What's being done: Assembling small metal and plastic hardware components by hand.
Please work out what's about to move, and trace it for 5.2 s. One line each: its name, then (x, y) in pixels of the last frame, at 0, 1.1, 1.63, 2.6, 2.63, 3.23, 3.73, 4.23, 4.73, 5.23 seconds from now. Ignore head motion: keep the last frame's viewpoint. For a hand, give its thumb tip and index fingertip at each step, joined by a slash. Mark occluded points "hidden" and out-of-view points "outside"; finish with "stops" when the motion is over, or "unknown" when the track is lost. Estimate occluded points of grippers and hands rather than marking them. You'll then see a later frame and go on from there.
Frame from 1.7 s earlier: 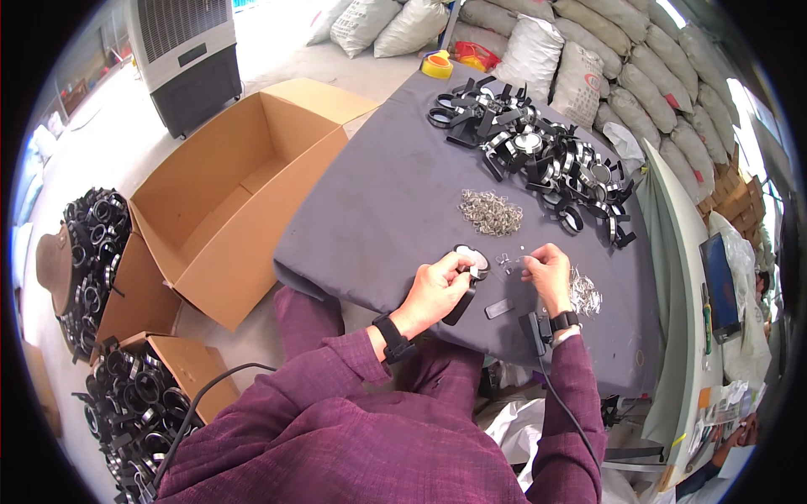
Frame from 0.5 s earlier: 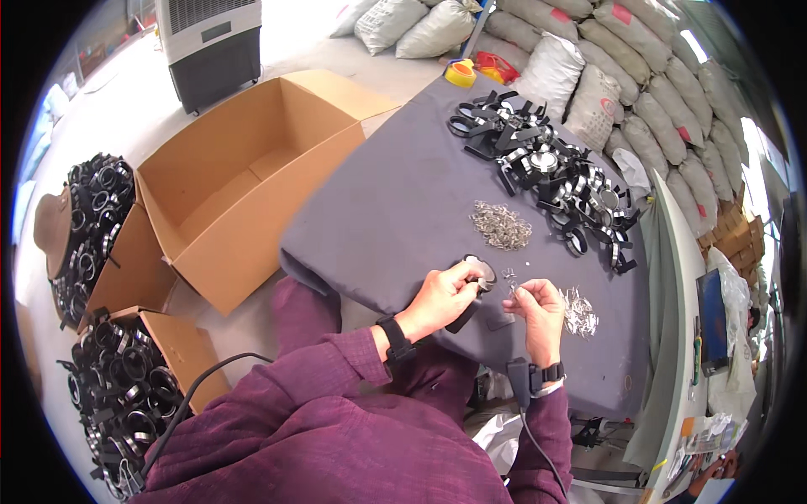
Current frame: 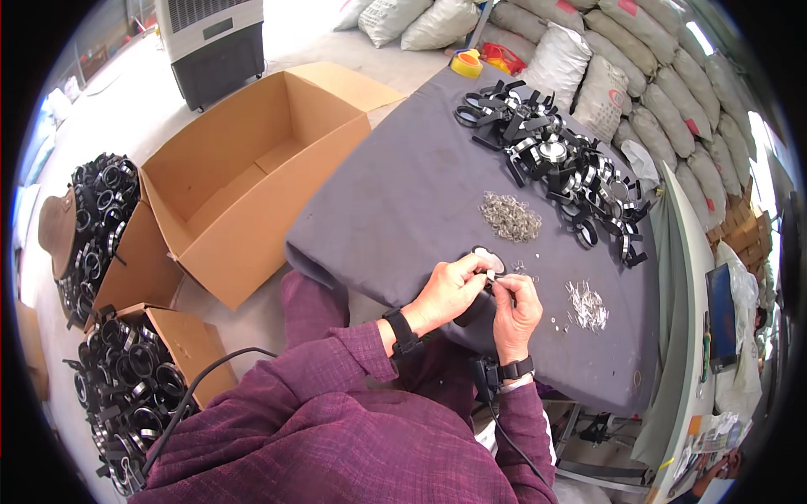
black and silver ring lid with handle: (487, 265) (488, 267) (487, 267) (484, 266) (485, 266) (486, 265) (483, 265) (486, 265) (486, 273) (481, 280)
small flat grey rectangular tool: (511, 312) (511, 312) (511, 312) (511, 312) (511, 312) hidden hidden hidden (520, 295) (505, 309)
left hand: (485, 275)/(491, 266) (483, 277)/(489, 267) (480, 276)/(487, 266) (479, 275)/(484, 266) (481, 275)/(486, 266) (478, 277)/(483, 269) (475, 276)/(481, 266) (475, 276)/(482, 268) (476, 276)/(477, 264) (469, 277)/(467, 275)
right hand: (497, 283)/(502, 283) (494, 297)/(492, 285) (490, 300)/(489, 284) (566, 316)/(569, 314) (567, 316)/(571, 314) (508, 287)/(509, 285) (495, 280)/(493, 284) (490, 277)/(496, 283) (507, 301)/(515, 287) (503, 316)/(507, 305)

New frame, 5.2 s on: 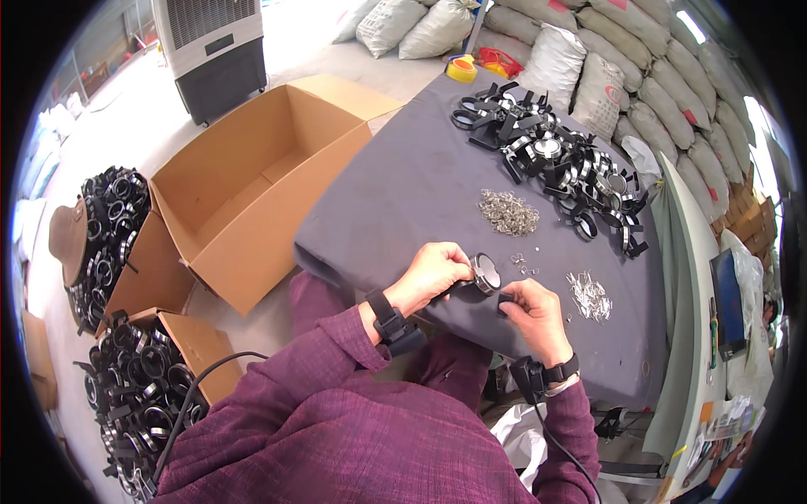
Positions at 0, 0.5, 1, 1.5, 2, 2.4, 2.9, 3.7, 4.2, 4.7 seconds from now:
black and silver ring lid with handle: (482, 273) (480, 272) (475, 270) (538, 193) hidden hidden hidden hidden hidden hidden
black and silver ring with handle: hidden hidden hidden hidden hidden hidden hidden (94, 341) (439, 260) (478, 261)
small flat grey rectangular tool: (506, 300) (482, 279) (513, 296) (538, 309) (519, 303) hidden hidden hidden (535, 308) (535, 308)
left hand: (470, 271)/(468, 270) (469, 277)/(466, 274) (466, 280)/(460, 266) (527, 186)/(519, 195) (445, 207)/(445, 199) (232, 273)/(235, 267) (130, 340)/(129, 337) (90, 330)/(83, 334) (426, 281)/(424, 263) (475, 282)/(478, 254)
right hand: (504, 308)/(508, 297) (485, 287)/(491, 275) (476, 269)/(479, 263) (535, 315)/(538, 317) (527, 309)/(534, 300) (535, 300)/(535, 286) (535, 291)/(535, 279) (540, 286)/(549, 281) (431, 322)/(437, 315) (493, 299)/(493, 297)

